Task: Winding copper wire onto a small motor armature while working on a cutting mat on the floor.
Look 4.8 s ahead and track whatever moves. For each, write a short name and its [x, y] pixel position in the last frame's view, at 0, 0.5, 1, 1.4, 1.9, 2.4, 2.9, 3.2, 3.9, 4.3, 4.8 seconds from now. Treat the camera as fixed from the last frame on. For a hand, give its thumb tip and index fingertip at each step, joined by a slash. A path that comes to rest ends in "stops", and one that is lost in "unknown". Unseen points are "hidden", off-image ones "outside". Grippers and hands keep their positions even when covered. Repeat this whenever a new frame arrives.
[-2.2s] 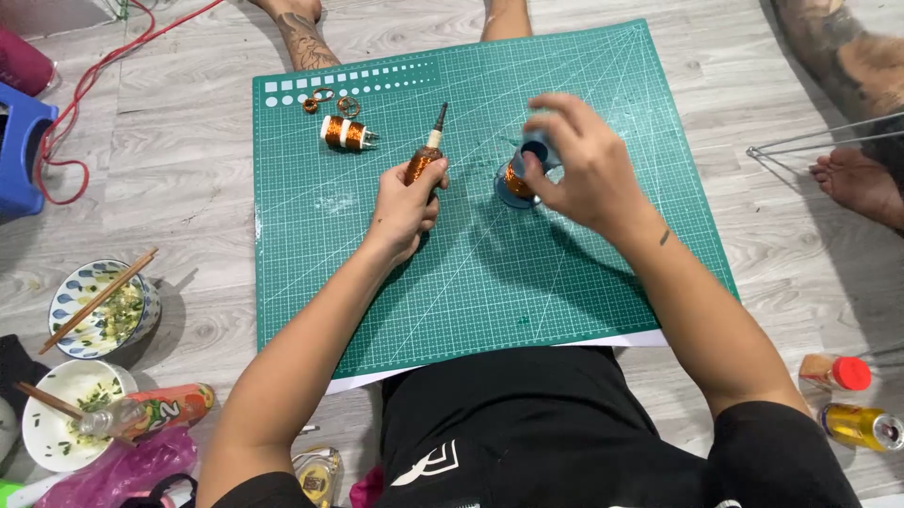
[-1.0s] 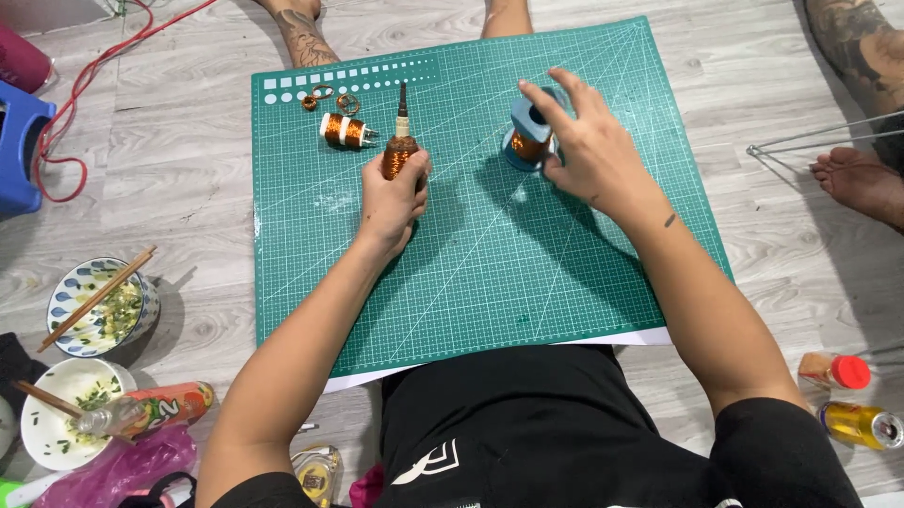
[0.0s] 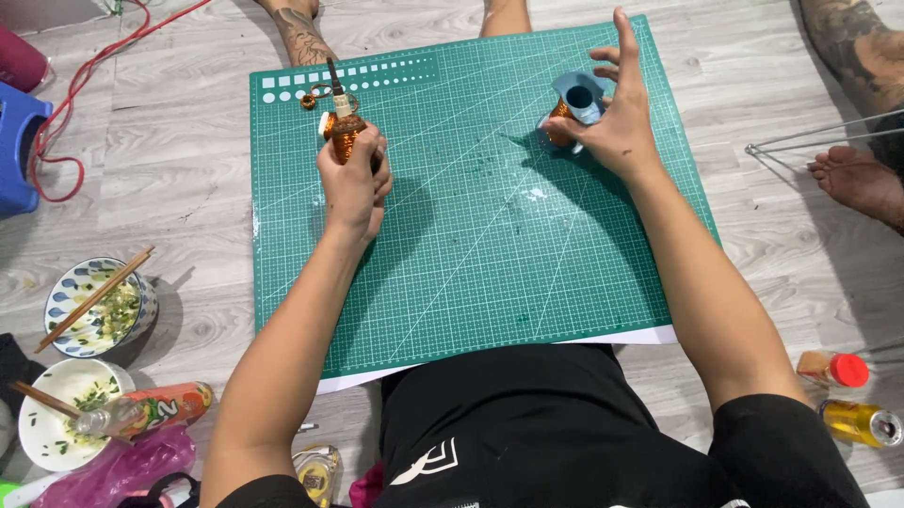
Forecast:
copper-wound motor armature with long shaft: [349, 138] [282, 121] [149, 125] [333, 143] [440, 183] [472, 225] [492, 241] [468, 188] [446, 180] [450, 180] [455, 182]
blue spool of copper wire: [569, 114] [593, 100] [610, 105] stops
left hand: [374, 131]/[374, 130] [298, 106]/[305, 119] [149, 103]/[155, 111] [374, 126]/[374, 133] [475, 190]/[462, 185] [493, 250]/[483, 203] [494, 253]/[487, 208] [474, 197]/[455, 162] [452, 165]/[462, 171] [455, 168]/[457, 183] [455, 166]/[482, 174]
right hand: [538, 128]/[618, 17] [551, 118]/[638, 15] [636, 135]/[652, 16] [512, 168]/[501, 126] [479, 196]/[483, 194] [492, 190]/[502, 186] [499, 178]/[503, 176] [488, 205]/[488, 203] [498, 183]/[463, 179] stops

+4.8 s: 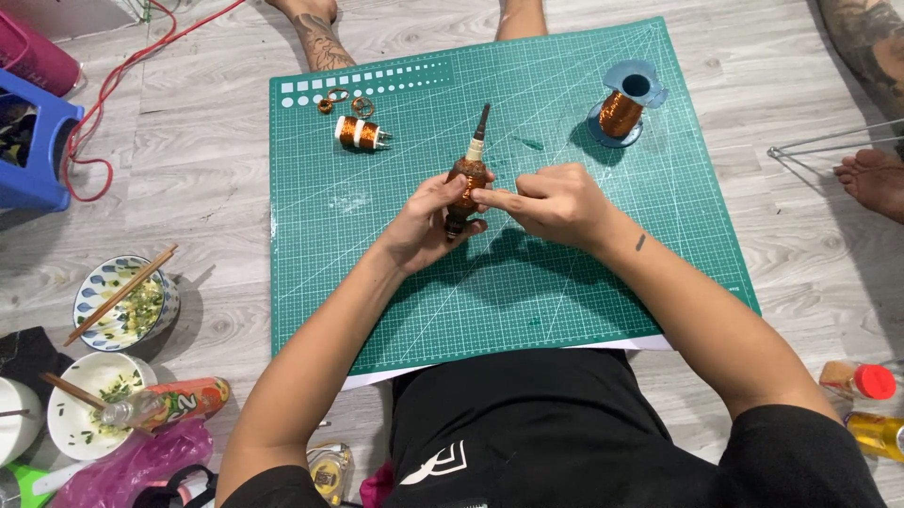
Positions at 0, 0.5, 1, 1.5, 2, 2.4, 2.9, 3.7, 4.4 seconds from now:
copper-wound motor armature with long shaft: [465, 188] [456, 168] [460, 167] [464, 170] [477, 175] [514, 151] [483, 170] [443, 144] [507, 214]
left hand: [464, 171]/[492, 179] [449, 158]/[478, 155] [456, 166]/[468, 152] [456, 177]/[471, 160] [471, 180]/[479, 161] [484, 207]/[471, 133] [483, 196]/[465, 165] [443, 165]/[417, 175] [494, 217]/[468, 214]
right hand: [507, 184]/[472, 192] [484, 198]/[469, 164] [486, 213]/[473, 156] [476, 211]/[473, 146] [477, 200]/[482, 147] [518, 143]/[523, 200] [477, 160]/[505, 211] [489, 190]/[485, 188] [524, 159]/[512, 164]

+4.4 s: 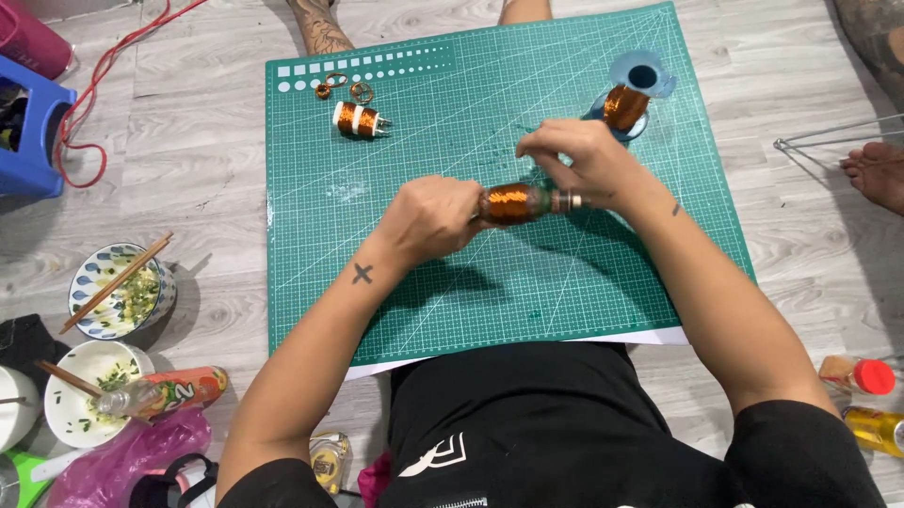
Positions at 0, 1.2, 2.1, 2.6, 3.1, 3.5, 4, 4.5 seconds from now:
copper-wound motor armature with long shaft: [511, 203] [465, 142] [497, 207] [488, 166] [498, 173] [493, 179] [489, 174] [470, 174]
left hand: [498, 206]/[472, 202] [473, 164]/[445, 161] [483, 208]/[451, 196] [484, 180]/[460, 172] [508, 197]/[507, 131] [518, 201]/[512, 146] [518, 195]/[502, 145] [480, 182]/[496, 158]
right hand: [530, 147]/[518, 152] [501, 181]/[500, 185] [525, 169]/[515, 173] [502, 182]/[524, 187] [496, 187]/[534, 189] [495, 195]/[534, 194] [508, 179]/[520, 177] [512, 159]/[502, 160]

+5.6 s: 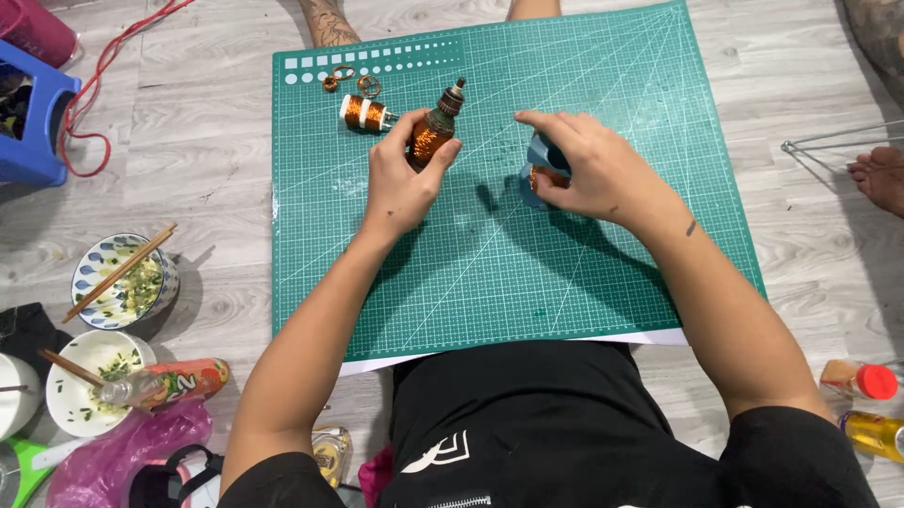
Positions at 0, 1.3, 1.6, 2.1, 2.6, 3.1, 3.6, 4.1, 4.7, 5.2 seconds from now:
copper-wound motor armature with long shaft: [431, 137] [379, 121] [368, 113] [312, 96] [281, 92] [240, 87] [216, 89] [223, 89] [178, 97] [452, 157]
blue spool of copper wire: [547, 174] [567, 145] [563, 149] [568, 147] [572, 159] [577, 142] [603, 136] [605, 126] [626, 115] [637, 114]
left hand: [457, 144]/[442, 117] [409, 115]/[396, 103] [394, 109]/[390, 104] [335, 85]/[330, 82] [308, 81]/[297, 76] [263, 62]/[264, 80] [234, 67]/[235, 77] [242, 69]/[245, 85] [194, 74]/[200, 80] [476, 167]/[472, 137]
right hand: [546, 177]/[518, 113] [574, 123]/[586, 141] [571, 121]/[583, 147] [583, 114]/[597, 147] [573, 140]/[598, 142] [614, 144]/[602, 125] [602, 142]/[624, 130] [585, 120]/[632, 94] [653, 137]/[618, 35] [492, 188]/[495, 119]

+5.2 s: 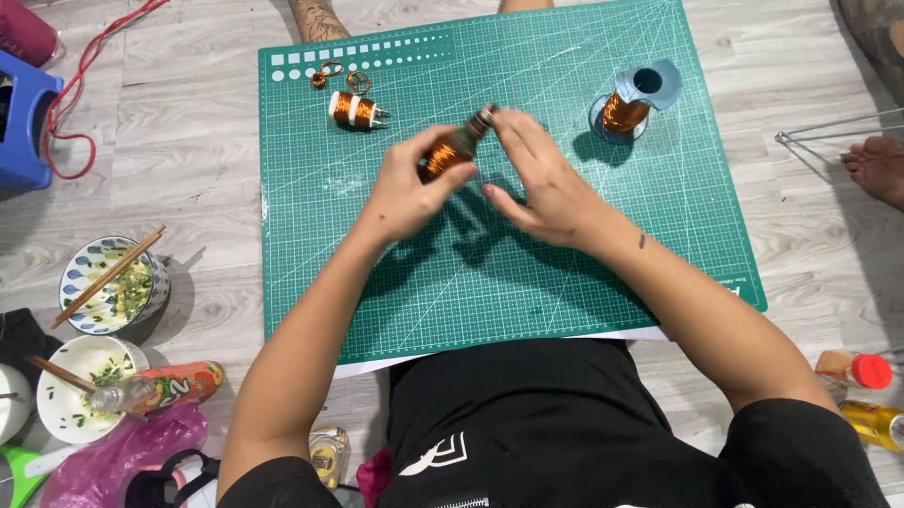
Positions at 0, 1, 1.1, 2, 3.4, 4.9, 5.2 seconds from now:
copper-wound motor armature with long shaft: [446, 155] [494, 206] [501, 210] [472, 175] [497, 208] [494, 203] [449, 149]
left hand: [471, 165]/[467, 135] [491, 226]/[494, 181] [495, 225]/[497, 181] [487, 191]/[481, 146] [499, 219]/[508, 179] [508, 222]/[517, 178] [468, 166]/[458, 116]
right hand: [488, 186]/[490, 116] [524, 159]/[510, 166] [527, 157]/[513, 163] [518, 188]/[511, 192] [517, 162]/[506, 173] [522, 159]/[511, 169] [511, 182]/[511, 182]

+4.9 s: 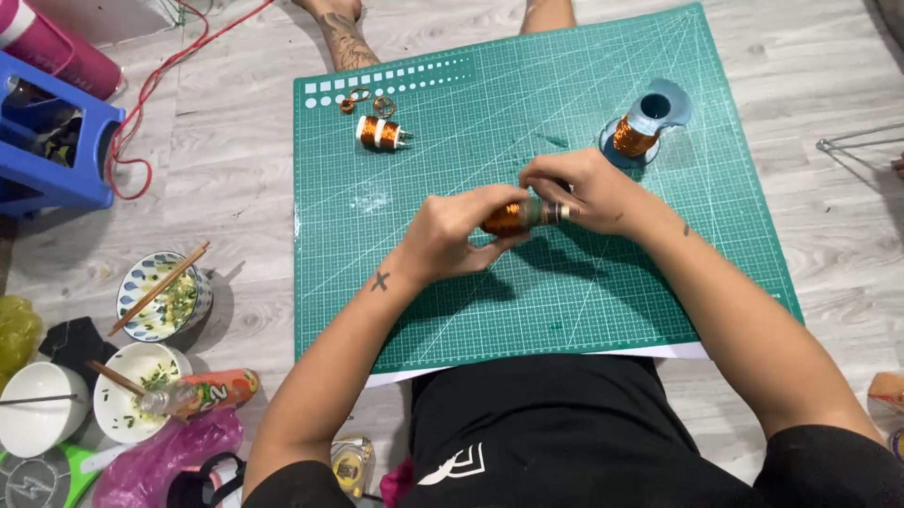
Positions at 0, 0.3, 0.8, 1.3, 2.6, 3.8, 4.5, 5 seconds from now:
copper-wound motor armature with long shaft: [506, 217] [461, 166] [501, 208] [509, 218] [464, 166] [387, 134] [326, 118] [267, 114]
blue spool of copper wire: [640, 131] [640, 131] [640, 131] [640, 131] [583, 164] [588, 125] stops
left hand: [521, 236]/[527, 193] [480, 181]/[469, 135] [492, 227]/[505, 182] [506, 230]/[521, 191] [482, 171]/[481, 152] [400, 124]/[407, 125] [347, 105]/[351, 104] [279, 94]/[291, 99]
right hand: [533, 174]/[524, 184] [524, 197]/[524, 197] [524, 182]/[520, 183] [540, 172]/[529, 174] [571, 156]/[554, 132] [612, 156]/[626, 49] [625, 138]/[649, 24] [658, 115]/[701, 19]

